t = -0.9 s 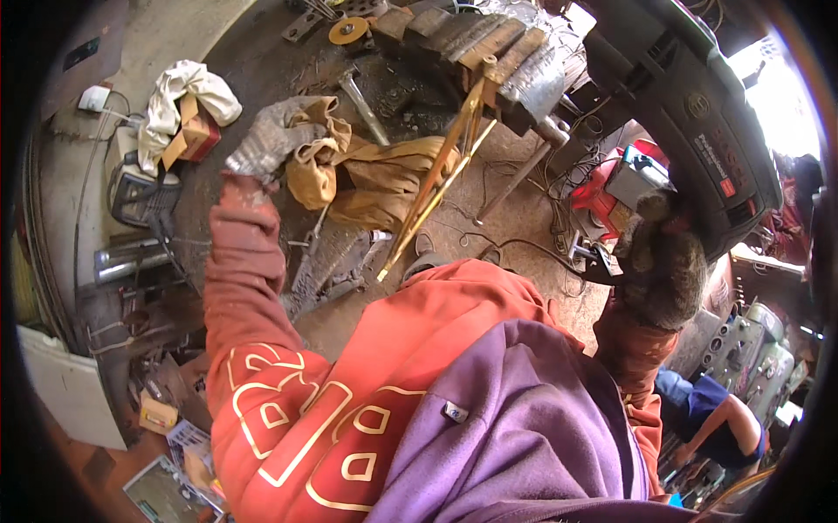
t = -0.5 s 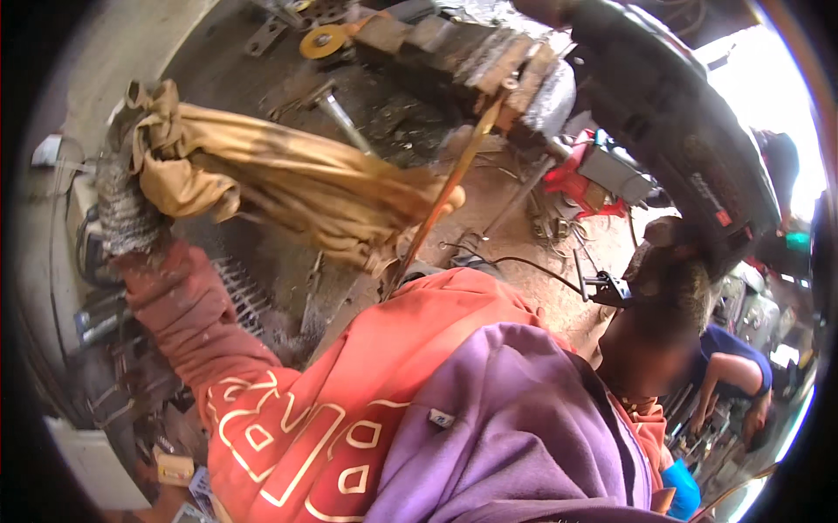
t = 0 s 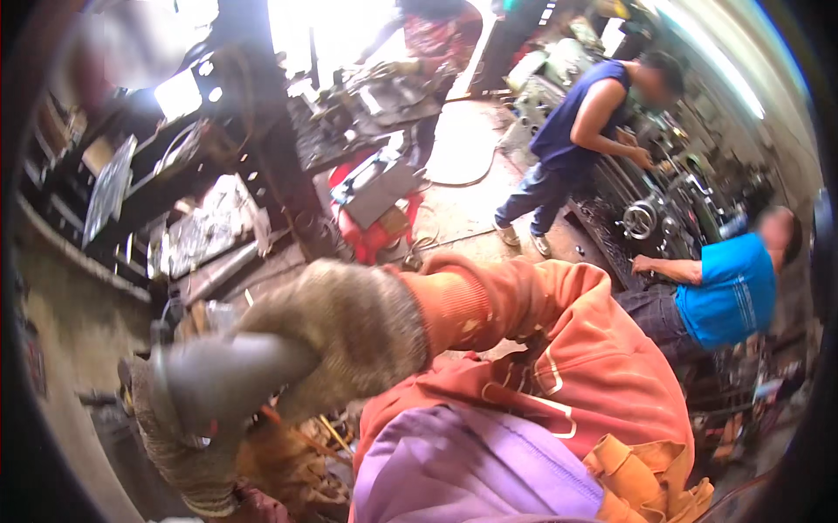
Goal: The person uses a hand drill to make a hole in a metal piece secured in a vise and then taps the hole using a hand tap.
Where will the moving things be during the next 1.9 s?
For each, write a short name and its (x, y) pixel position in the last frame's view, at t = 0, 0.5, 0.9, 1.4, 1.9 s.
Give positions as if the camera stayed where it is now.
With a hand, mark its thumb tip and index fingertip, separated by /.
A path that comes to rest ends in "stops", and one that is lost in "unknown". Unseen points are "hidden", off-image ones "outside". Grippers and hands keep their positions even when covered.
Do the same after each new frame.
dark Bosch power drill: (209, 382) (105, 319) (77, 339) (109, 312) (118, 304)
left hand: (268, 389)/(218, 352) (272, 302)/(237, 260) (215, 318)/(186, 279) (187, 344)/(138, 291) (186, 340)/(142, 300)
right hand: (275, 406)/(220, 354) (128, 258)/(111, 210) (83, 244)/(74, 206) (83, 271)/(65, 225) (101, 221)/(110, 196)

